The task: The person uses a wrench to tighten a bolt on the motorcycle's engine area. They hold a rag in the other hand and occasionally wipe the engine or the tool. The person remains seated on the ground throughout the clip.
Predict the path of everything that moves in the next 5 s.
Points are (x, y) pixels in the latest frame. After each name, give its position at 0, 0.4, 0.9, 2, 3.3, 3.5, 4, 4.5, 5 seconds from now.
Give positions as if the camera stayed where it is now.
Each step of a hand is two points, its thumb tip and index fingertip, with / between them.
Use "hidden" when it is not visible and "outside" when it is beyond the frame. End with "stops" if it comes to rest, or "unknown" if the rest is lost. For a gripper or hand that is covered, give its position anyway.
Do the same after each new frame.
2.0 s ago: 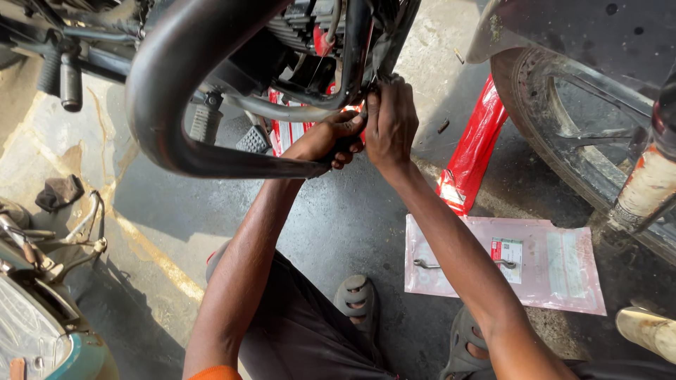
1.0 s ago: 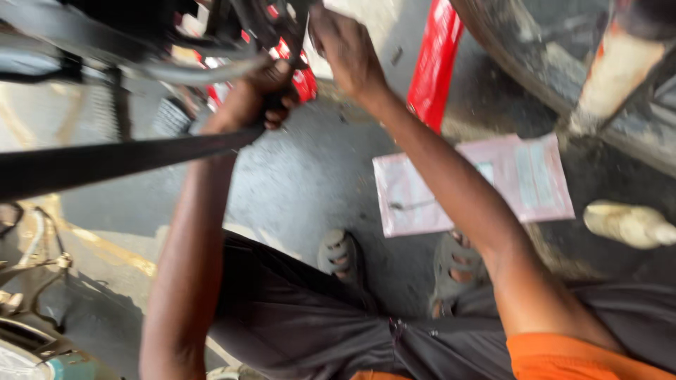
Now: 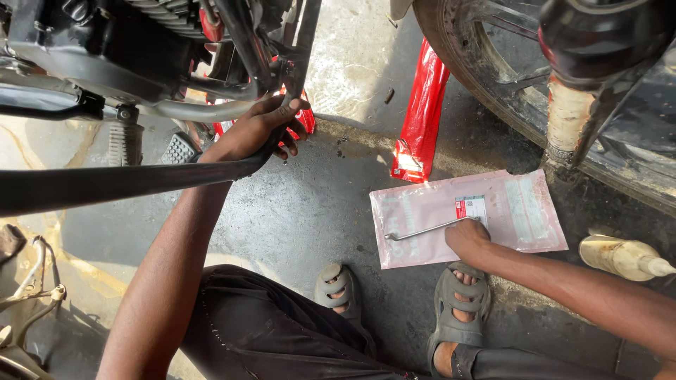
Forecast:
left hand: (293, 103)/(299, 110) (264, 96)/(291, 114) (331, 149)/(323, 141) (330, 32)/(338, 7) (325, 160)/(338, 154) (333, 160)/(346, 154) (350, 155)/(361, 147) (363, 142)/(372, 133) (380, 137)/(389, 129)
right hand: (457, 237)/(458, 238) (453, 240)/(450, 239) (367, 137)/(370, 134) (355, 3)/outside (370, 7)/outside (374, 16)/(381, 2) outside outside outside/(411, 4)

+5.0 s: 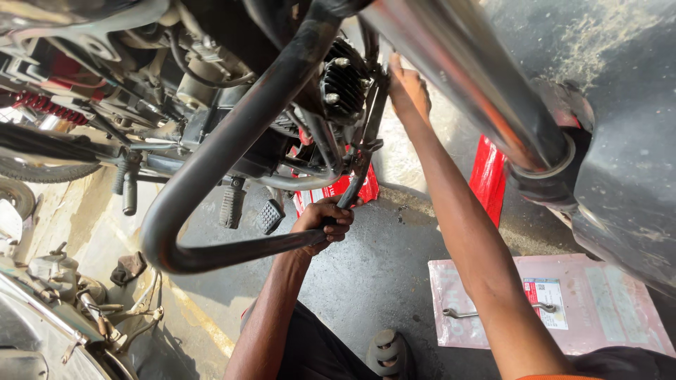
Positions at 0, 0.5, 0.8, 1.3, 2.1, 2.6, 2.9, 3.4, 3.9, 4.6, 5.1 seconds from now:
left hand: (343, 213)/(355, 206) (354, 203)/(350, 201) (357, 202)/(354, 197) (358, 205)/(370, 195) (348, 204)/(365, 194) (341, 202)/(360, 193) stops
right hand: (391, 53)/(389, 90) (395, 51)/(390, 80) (404, 41)/(404, 87) (393, 29)/(392, 65) (389, 44)/(385, 74) (379, 80)/(386, 74) (385, 56)/(388, 79) (389, 48)/(392, 73) (375, 59)/(379, 63) (382, 52)/(386, 70) (378, 58)/(374, 55)

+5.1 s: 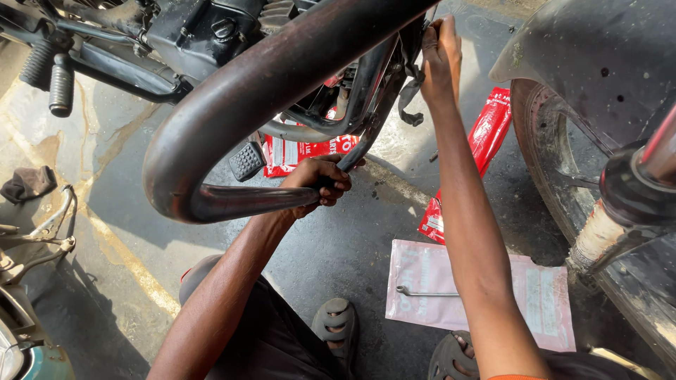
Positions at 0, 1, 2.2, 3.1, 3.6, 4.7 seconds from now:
dark grey rag: hidden hidden hidden (398, 274) (402, 220) (392, 221)
left hand: (340, 177)/(357, 167) (337, 178)/(350, 169) (144, 270)/(133, 244) (380, 310)/(389, 300) (411, 218)/(430, 159) (392, 237)/(371, 224)
right hand: (428, 17)/(415, 13) (429, 27)/(419, 39) (465, 89)/(448, 114) (429, 239)/(425, 247) (419, 229)/(409, 200) (398, 210)/(379, 227)

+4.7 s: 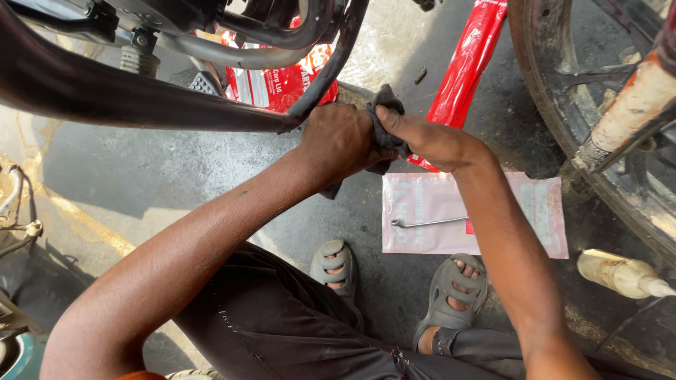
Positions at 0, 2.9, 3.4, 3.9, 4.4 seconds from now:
silver offset ring wrench: hidden (439, 204) (410, 111) (440, 82) (416, 88)
dark grey rag: (380, 132) (405, 150) (384, 165) (369, 148) (366, 140)
left hand: (383, 152)/(357, 140) (370, 158)/(366, 146) (382, 173)/(394, 159) (382, 141)/(392, 130) (372, 129)/(372, 111)
right hand: (386, 115)/(367, 142) (436, 205)/(438, 201) (408, 124)/(412, 126) (429, 95)/(428, 100) (429, 94)/(446, 108)

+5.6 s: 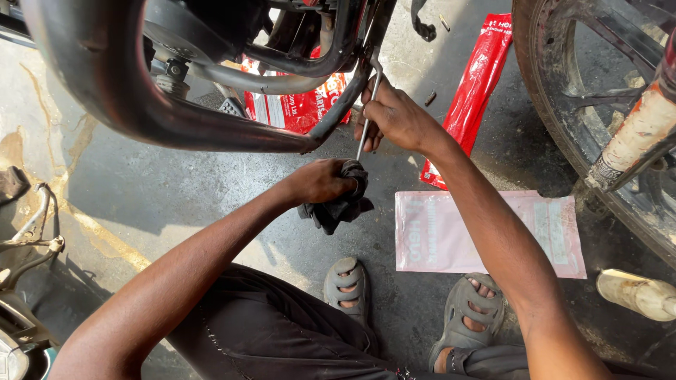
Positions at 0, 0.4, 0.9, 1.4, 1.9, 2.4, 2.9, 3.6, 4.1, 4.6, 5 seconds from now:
silver offset ring wrench: (369, 118) (354, 118) (400, 104) (406, 17) (360, 114) (340, 136) (336, 157) (388, 167) (401, 128) (396, 114) (360, 120)
dark grey rag: (340, 198) (324, 198) (332, 228) (327, 231) (327, 229) (352, 288) (370, 344) (361, 263) (351, 247) (348, 240) (332, 199)
left hand: (357, 187)/(351, 184) (342, 180)/(327, 198) (343, 205)/(340, 214) (332, 221)/(315, 218) (339, 222)/(314, 220) (349, 297)/(346, 284) (352, 365)/(371, 335) (347, 273)/(341, 257) (347, 256)/(336, 241) (345, 245)/(339, 231) (350, 189)/(347, 181)
right hand: (371, 105)/(365, 101) (366, 96)/(375, 108) (384, 79)/(376, 79) (404, 15)/(407, 9) (350, 120)/(355, 119) (364, 126)/(347, 127) (348, 104)/(342, 99) (399, 180)/(408, 170) (406, 129)/(408, 127) (411, 98)/(381, 108) (340, 102)/(353, 102)

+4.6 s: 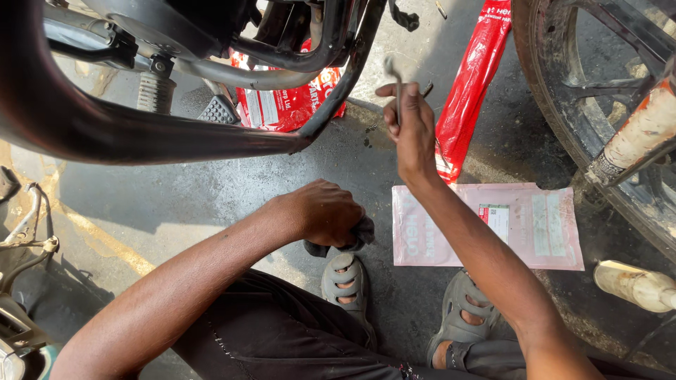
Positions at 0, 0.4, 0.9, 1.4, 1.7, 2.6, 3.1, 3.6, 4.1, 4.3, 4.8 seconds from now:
silver offset ring wrench: (398, 106) (361, 112) (341, 117) (389, 9) (405, 9) (345, 126) (390, 15) (352, 125) (380, 94) (364, 116) (342, 129)
dark grey rag: (351, 235) (333, 194) (309, 210) (312, 227) (312, 224) (342, 301) (343, 295) (346, 289) stops
left hand: (347, 241)/(341, 227) (352, 183)/(348, 175) (317, 180)/(318, 198) (331, 202)/(337, 210) (326, 201)/(334, 208) (345, 306)/(349, 292) (346, 300)/(368, 292) (351, 291)/(368, 282) (350, 287)/(370, 276) (354, 292)/(368, 281) (354, 296)/(375, 282)
right hand: (413, 89)/(383, 100) (341, 94)/(353, 94) (344, 114)/(339, 95) outside/(387, 3) (394, 35)/(398, 14) (347, 130)/(340, 103) (392, 3)/(388, 12) (346, 125)/(345, 116) (372, 87)/(368, 82) (359, 97)/(373, 70) (345, 113)/(365, 64)

